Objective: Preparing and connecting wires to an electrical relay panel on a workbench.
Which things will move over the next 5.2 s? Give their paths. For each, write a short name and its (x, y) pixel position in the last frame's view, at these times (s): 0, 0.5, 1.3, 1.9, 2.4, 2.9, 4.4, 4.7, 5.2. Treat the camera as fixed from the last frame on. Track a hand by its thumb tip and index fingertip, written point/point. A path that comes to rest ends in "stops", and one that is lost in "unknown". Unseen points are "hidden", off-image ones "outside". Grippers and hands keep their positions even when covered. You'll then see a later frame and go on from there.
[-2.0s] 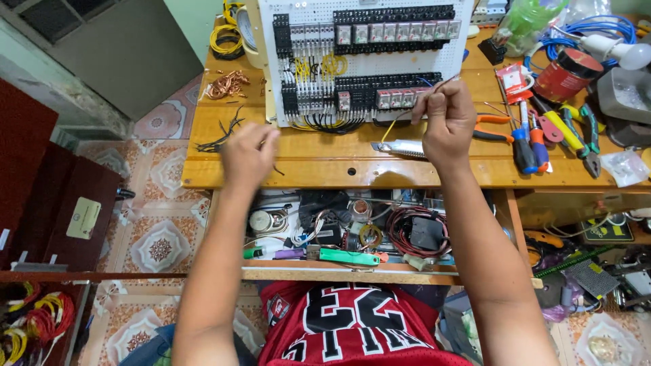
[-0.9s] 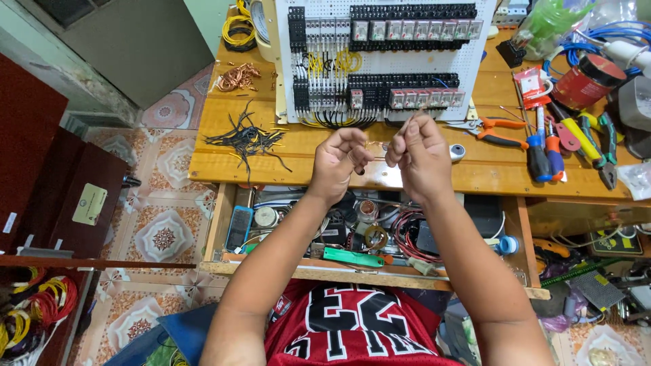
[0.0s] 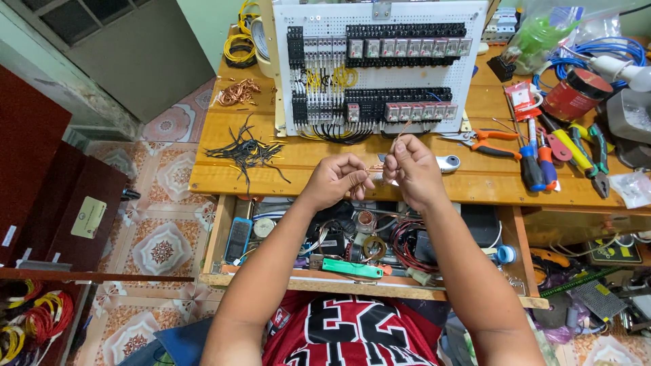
thin copper wire with yellow insulation: (392, 150) (385, 160) (396, 138) (429, 111) (432, 122) (491, 150) (436, 164) (421, 160) (419, 158)
left hand: (368, 174)/(368, 174) (371, 183)/(369, 185) (377, 193)/(372, 199) (323, 192)/(320, 200) (256, 134)/(247, 127) (254, 182)/(252, 171) (361, 148)/(359, 150) (406, 169)/(407, 173) (411, 159)/(408, 165)
right hand: (398, 141)/(395, 149) (391, 147)/(388, 154) (415, 112)/(410, 119) (463, 73)/(455, 80) (455, 101)/(449, 112) (507, 139)/(498, 146) (453, 146)/(448, 152) (427, 156)/(427, 164) (418, 160)/(417, 166)

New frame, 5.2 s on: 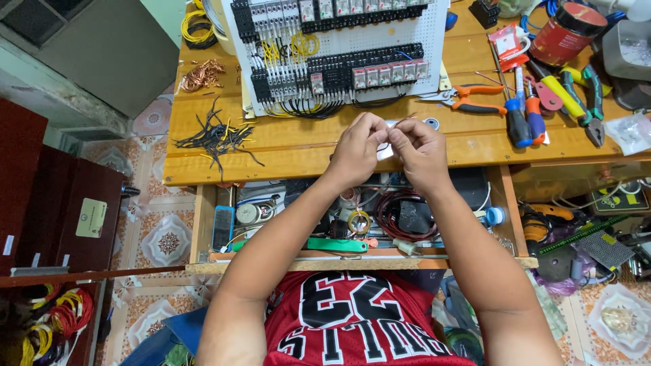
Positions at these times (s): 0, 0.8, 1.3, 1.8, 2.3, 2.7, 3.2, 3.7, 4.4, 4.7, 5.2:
thin copper wire with yellow insulation: (393, 127) (388, 136) (377, 144) (367, 148) (358, 156) (356, 154) (364, 145) (364, 151) (362, 158) (362, 148) (361, 152)
left hand: (383, 129)/(382, 136) (392, 131)/(388, 122) (379, 137)/(378, 132) (366, 153)/(363, 154) (356, 163)/(356, 163) (354, 161)/(354, 163) (361, 144)/(358, 145) (363, 154)/(359, 135) (353, 165)/(359, 161) (359, 155)/(360, 151) (353, 159)/(359, 153)
right hand: (393, 129)/(393, 135) (391, 132)/(392, 137) (379, 148)/(377, 150) (370, 161)/(378, 156) (362, 163)/(353, 148) (362, 159)/(354, 149) (366, 146)/(363, 149) (366, 149)/(363, 151) (365, 159)/(365, 168) (366, 150)/(363, 147) (366, 155)/(366, 163)

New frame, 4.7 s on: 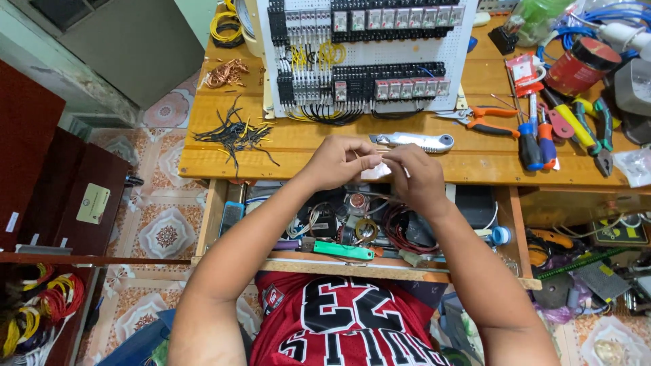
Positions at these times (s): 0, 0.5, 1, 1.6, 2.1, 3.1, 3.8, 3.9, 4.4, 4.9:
thin copper wire with yellow insulation: (380, 156) (380, 159) (378, 162) (360, 153) (362, 154) (361, 167) (348, 154) (344, 153) (322, 149) (329, 146)
left hand: (378, 162)/(377, 158) (374, 164)/(379, 159) (375, 166)/(377, 159) (353, 147)/(355, 147) (349, 153)/(351, 151) (357, 171)/(360, 167) (348, 161)/(346, 157) (339, 153)/(338, 150) (312, 131)/(316, 136) (324, 137)/(328, 140)
right hand: (385, 157)/(382, 154) (384, 162)/(383, 171) (380, 162)/(378, 161) (380, 161)/(395, 123) (371, 156)/(369, 154) (369, 171)/(371, 173) (352, 150)/(355, 146) (351, 145)/(350, 141) (327, 153)/(325, 151) (331, 147)/(328, 143)

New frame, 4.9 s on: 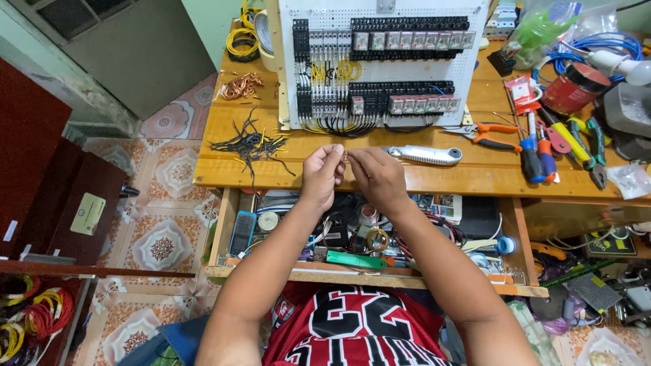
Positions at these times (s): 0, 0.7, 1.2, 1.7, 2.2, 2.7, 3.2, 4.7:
thin copper wire with yellow insulation: (346, 156) (360, 166) (403, 155) (414, 172) (371, 200) (389, 170) (378, 168) (368, 173)
left hand: (339, 148)/(342, 151) (360, 160)/(357, 165) (376, 188)/(376, 183) (328, 226)/(333, 218) (364, 210)/(367, 186) (374, 159)/(380, 152) (374, 169)/(372, 159) (367, 167)/(367, 167)
right hand: (349, 156)/(347, 153) (362, 169)/(360, 169) (407, 156)/(407, 152) (417, 175)/(417, 174) (378, 202)/(375, 198) (383, 174)/(386, 172) (377, 168)/(379, 169) (378, 178)/(374, 167)

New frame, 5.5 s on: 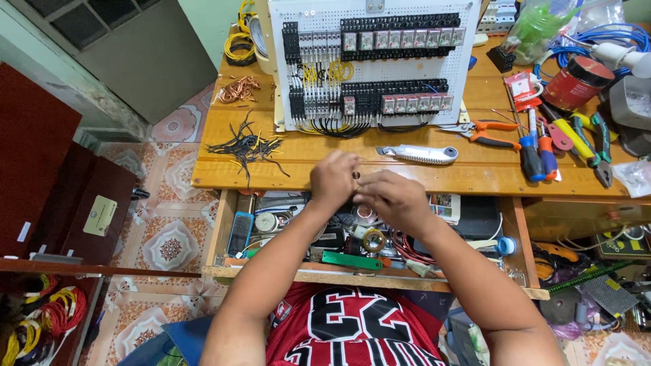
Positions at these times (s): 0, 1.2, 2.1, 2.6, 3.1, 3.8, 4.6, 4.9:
thin copper wire with yellow insulation: (356, 185) (380, 175) (361, 166) (373, 186) (372, 172) (369, 170) (365, 192) (353, 194)
left hand: (357, 162)/(357, 165) (363, 183)/(361, 183) (351, 154)/(354, 158) (372, 183)/(372, 187) (370, 178)/(372, 164) (361, 163)/(361, 162) (372, 199)/(373, 192) (371, 200)/(367, 194)
right hand: (354, 197)/(355, 194) (401, 178)/(393, 169) (383, 178)/(388, 138) (372, 182)/(375, 186) (382, 167)/(380, 166) (375, 170)/(377, 167) (370, 192)/(368, 190) (349, 192)/(347, 190)

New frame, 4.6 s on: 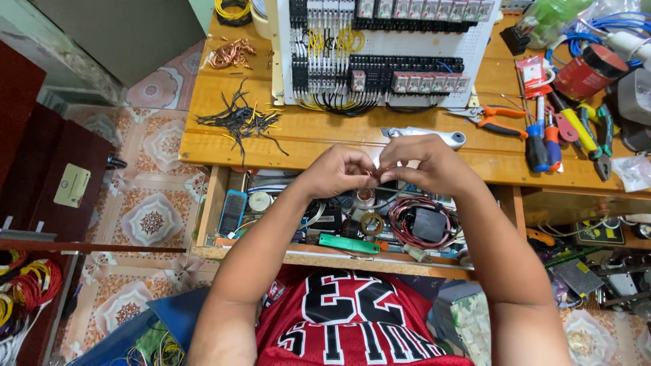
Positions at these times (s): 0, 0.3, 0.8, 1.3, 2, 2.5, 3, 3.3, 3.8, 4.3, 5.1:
thin copper wire with yellow insulation: (372, 175) (360, 176) (360, 165) (367, 159) (354, 144) (366, 150) (358, 148) (351, 156) (358, 153) (364, 151) (367, 140)
left hand: (378, 182)/(378, 174) (377, 183)/(373, 176) (370, 179)/(368, 112) (370, 171)/(368, 119) (359, 146)/(356, 130) (372, 165)/(367, 125) (358, 153)/(358, 142) (355, 166)/(361, 161) (354, 155)/(354, 152) (366, 149)/(364, 146) (367, 133)/(364, 127)
right hand: (380, 176)/(378, 173) (358, 174)/(355, 173) (358, 166)/(360, 164) (369, 147)/(371, 144) (364, 161)/(360, 156) (371, 138)/(372, 139) (361, 156)/(368, 155) (359, 157)/(362, 154) (358, 146)/(360, 148) (373, 143)/(372, 140) (379, 137)/(377, 111)

